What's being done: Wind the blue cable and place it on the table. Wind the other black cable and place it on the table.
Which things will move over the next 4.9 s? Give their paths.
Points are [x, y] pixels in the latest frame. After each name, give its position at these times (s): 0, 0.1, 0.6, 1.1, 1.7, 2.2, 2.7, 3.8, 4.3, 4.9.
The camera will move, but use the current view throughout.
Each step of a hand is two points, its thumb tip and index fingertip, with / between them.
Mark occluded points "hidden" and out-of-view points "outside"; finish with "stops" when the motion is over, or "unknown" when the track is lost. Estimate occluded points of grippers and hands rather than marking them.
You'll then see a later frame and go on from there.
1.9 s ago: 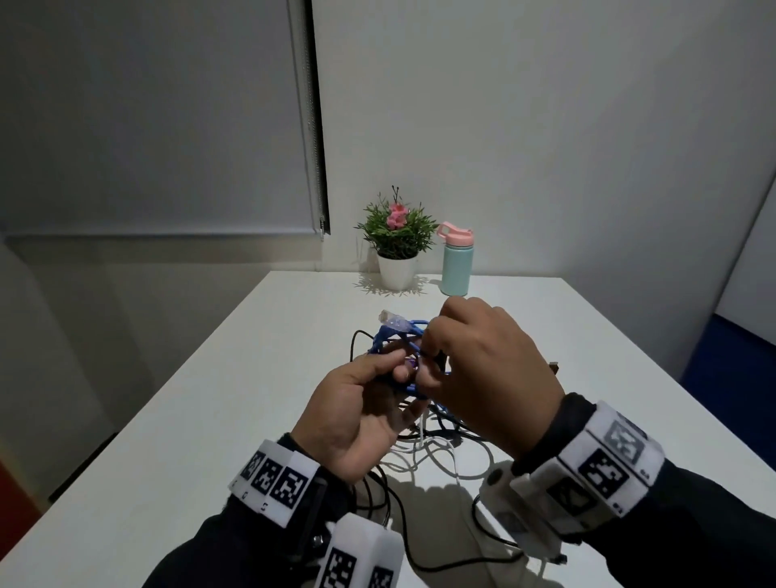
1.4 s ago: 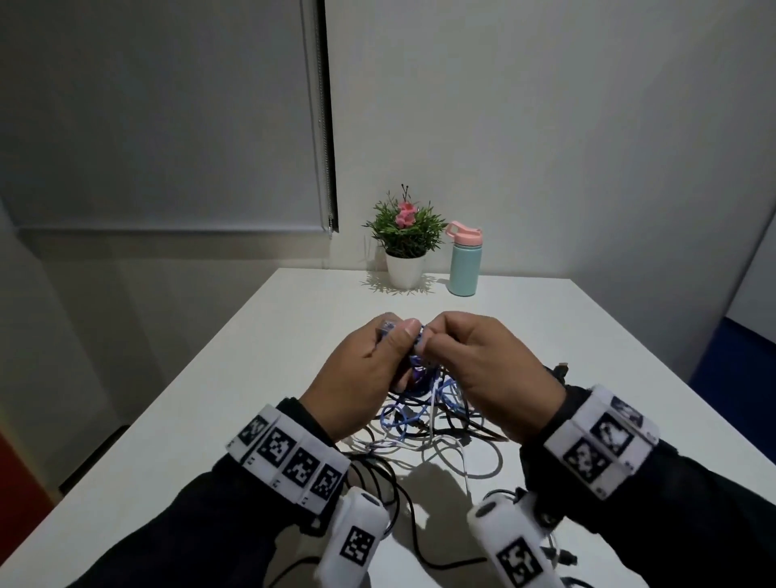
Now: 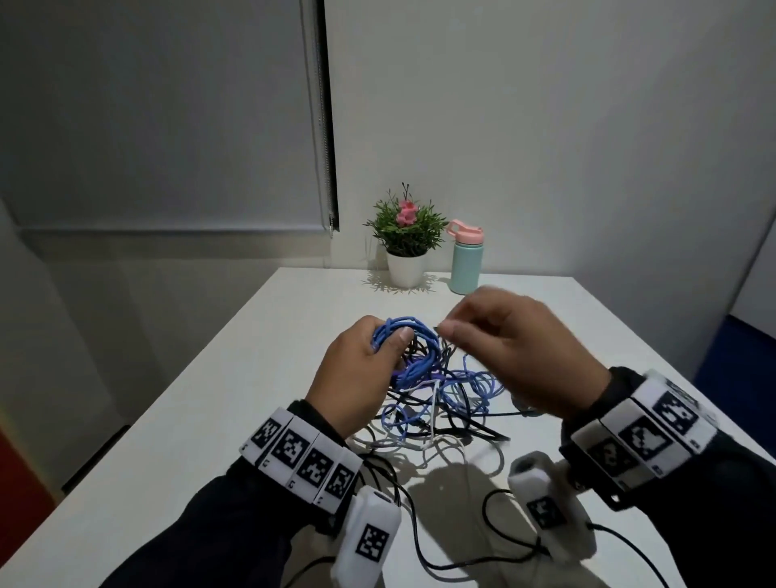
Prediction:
blue network cable: [409, 350] [410, 344] [420, 354] [432, 367] [427, 351] [443, 378] [453, 386] [436, 356] [470, 384] [538, 383]
left hand: [404, 323]/[398, 342] [406, 321]/[402, 345] [417, 322]/[415, 344] [417, 345]/[416, 356] [421, 341]/[419, 358] [419, 344]/[431, 364] [432, 370]/[413, 373] [435, 344]/[456, 349] [429, 323]/[424, 362] [435, 355]/[435, 365]
right hand: [442, 323]/[443, 329] [417, 363]/[414, 359] [427, 353]/[446, 367] [449, 316]/[451, 325] [430, 353]/[429, 360] [434, 384]/[438, 390] [451, 344]/[447, 351] [426, 382]/[433, 377] [463, 371]/[474, 379] [536, 362]/[525, 364]

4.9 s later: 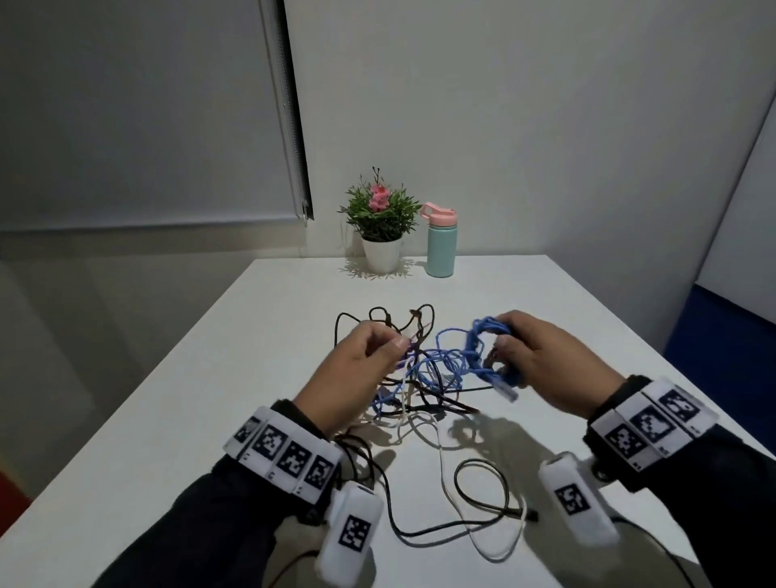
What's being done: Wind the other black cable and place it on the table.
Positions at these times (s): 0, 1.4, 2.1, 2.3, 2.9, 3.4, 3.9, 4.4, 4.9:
blue network cable: [487, 350] hidden [549, 423] stops
black USB cable: [418, 532] [337, 458] [448, 354] [428, 357] [371, 389] [390, 392] [399, 293] [419, 354] [471, 360]
left hand: [399, 333]/[401, 343] [277, 399]/[296, 392] [241, 401]/[268, 382] [315, 383]/[326, 319] [356, 294]/[382, 313] [358, 330]/[387, 297] [269, 299]/[282, 281] [195, 339]/[216, 328] [252, 356]/[270, 345]
right hand: [499, 335]/[488, 338] [385, 368]/[378, 380] [559, 280]/[547, 290] [501, 281]/[481, 290] [439, 328]/[409, 325] [439, 304]/[434, 299] [551, 190]/[581, 203] [577, 246]/[592, 274] [538, 214]/[589, 250]

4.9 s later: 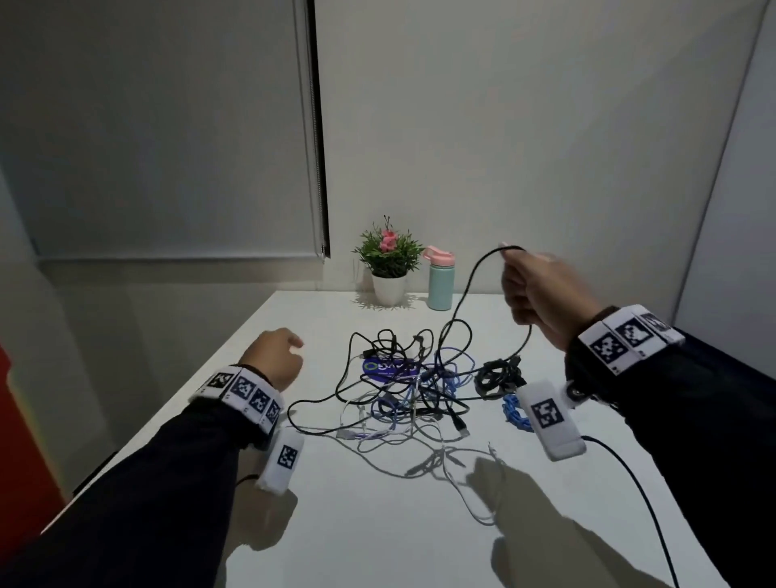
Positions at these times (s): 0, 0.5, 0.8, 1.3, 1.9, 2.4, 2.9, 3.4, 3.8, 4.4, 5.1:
black USB cable: [451, 321] [434, 285] [427, 276] [423, 273] [411, 318] [424, 288] [451, 284] [410, 340] [451, 352] [390, 323] [400, 294]
left hand: [289, 356]/[302, 350] [390, 325]/[396, 336] [361, 290]/[374, 311] [304, 286]/[321, 283] [323, 269]/[336, 275] [416, 275]/[422, 284] [337, 342]/[345, 358] [413, 343]/[409, 357] [394, 394]/[377, 411] [379, 265]/[404, 306] [393, 297]/[389, 291]
right hand: [503, 249]/[533, 271] [487, 225]/[522, 256] [521, 246]/[530, 260] [554, 233]/[567, 250] [485, 329]/[484, 291] [405, 303]/[404, 314] [535, 249]/[523, 259] [414, 342]/[410, 345] [516, 301]/[501, 311] [393, 316]/[381, 295] [415, 288]/[415, 296]

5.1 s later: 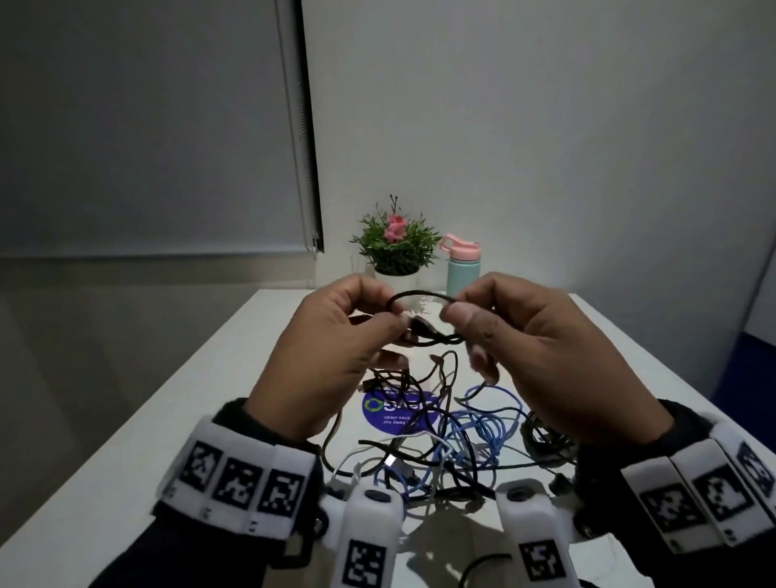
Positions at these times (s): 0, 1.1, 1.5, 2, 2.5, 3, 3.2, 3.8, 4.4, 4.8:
black USB cable: [423, 320] [447, 321] [364, 308] [395, 337] [378, 337] [401, 375] [348, 309] [348, 315] [335, 291] [408, 335]
left hand: [409, 323]/[402, 313] [492, 338]/[477, 394] [396, 287]/[425, 302] [391, 271]/[434, 257] [377, 264]/[435, 251] [433, 310]/[494, 342] [351, 254]/[389, 237] [350, 256]/[384, 245] [363, 270]/[385, 258] [414, 333]/[386, 394]
right hand: [452, 311]/[452, 324] [499, 296]/[496, 306] [426, 398]/[448, 426] [424, 411]/[449, 430] [414, 393]/[425, 416] [437, 341]/[433, 359] [409, 423]/[421, 441] [420, 422]/[437, 436] [407, 440]/[435, 452] [471, 317]/[455, 325]

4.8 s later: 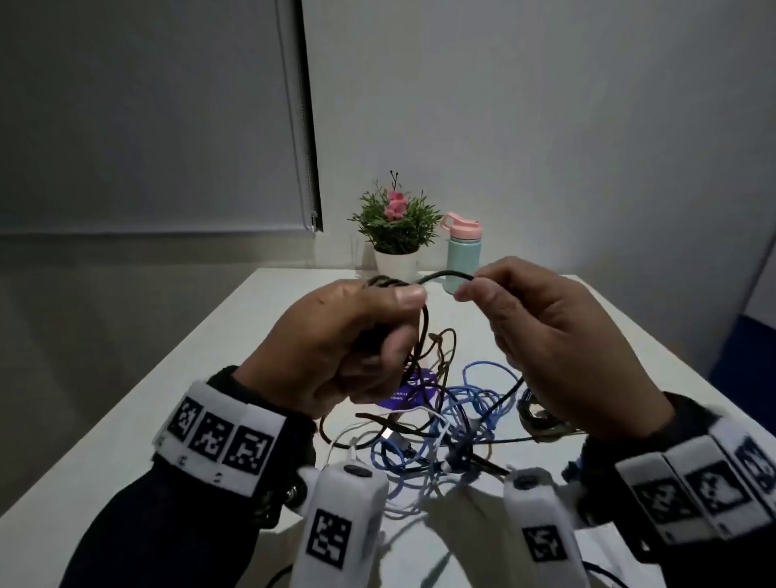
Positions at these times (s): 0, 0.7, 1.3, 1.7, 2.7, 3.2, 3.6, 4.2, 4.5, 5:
black USB cable: [410, 303] [444, 337] [450, 364] [455, 350] [438, 320] [459, 354] [445, 352] [453, 357] [427, 324] [457, 354]
left hand: [416, 300]/[386, 361] [435, 273]/[445, 327] [441, 319]/[442, 341] [444, 319]/[461, 322] [428, 289]/[435, 305] [439, 340]/[448, 346] [453, 331]/[440, 340] [470, 333]/[469, 335] [428, 292]/[440, 307] [442, 299]/[443, 326]
right hand: [474, 287]/[458, 296] [455, 303]/[447, 311] [474, 308]/[459, 318] [465, 337]/[453, 355] [468, 299]/[467, 321] [493, 299]/[504, 316] [527, 311]/[518, 319] [461, 340]/[464, 363] [442, 332]/[441, 325] [487, 320]/[472, 344]

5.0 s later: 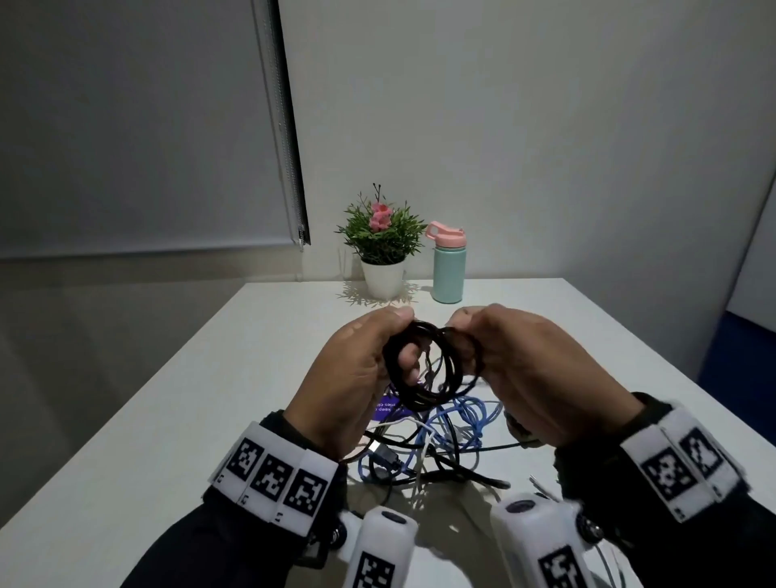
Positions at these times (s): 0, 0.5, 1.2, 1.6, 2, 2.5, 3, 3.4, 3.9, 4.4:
black USB cable: [428, 363] [428, 370] [404, 340] [416, 351] [414, 350] [429, 370] [400, 352] [407, 362] [427, 373] [411, 359]
left hand: [411, 309]/[413, 336] [426, 361]/[410, 356] [404, 325]/[409, 336] [411, 304]/[409, 339] [397, 337]/[404, 349] [426, 355]/[426, 341] [401, 341]/[401, 349] [408, 314]/[408, 341] [424, 371]/[426, 363] [404, 333]/[409, 347]
right hand: [453, 328]/[443, 352] [486, 280]/[495, 301] [416, 352]/[405, 358] [415, 356]/[420, 369] [457, 311]/[451, 331] [426, 357]/[432, 384] [401, 362]/[391, 363] [418, 350]/[429, 374] [450, 324]/[438, 332] [453, 319]/[444, 310]

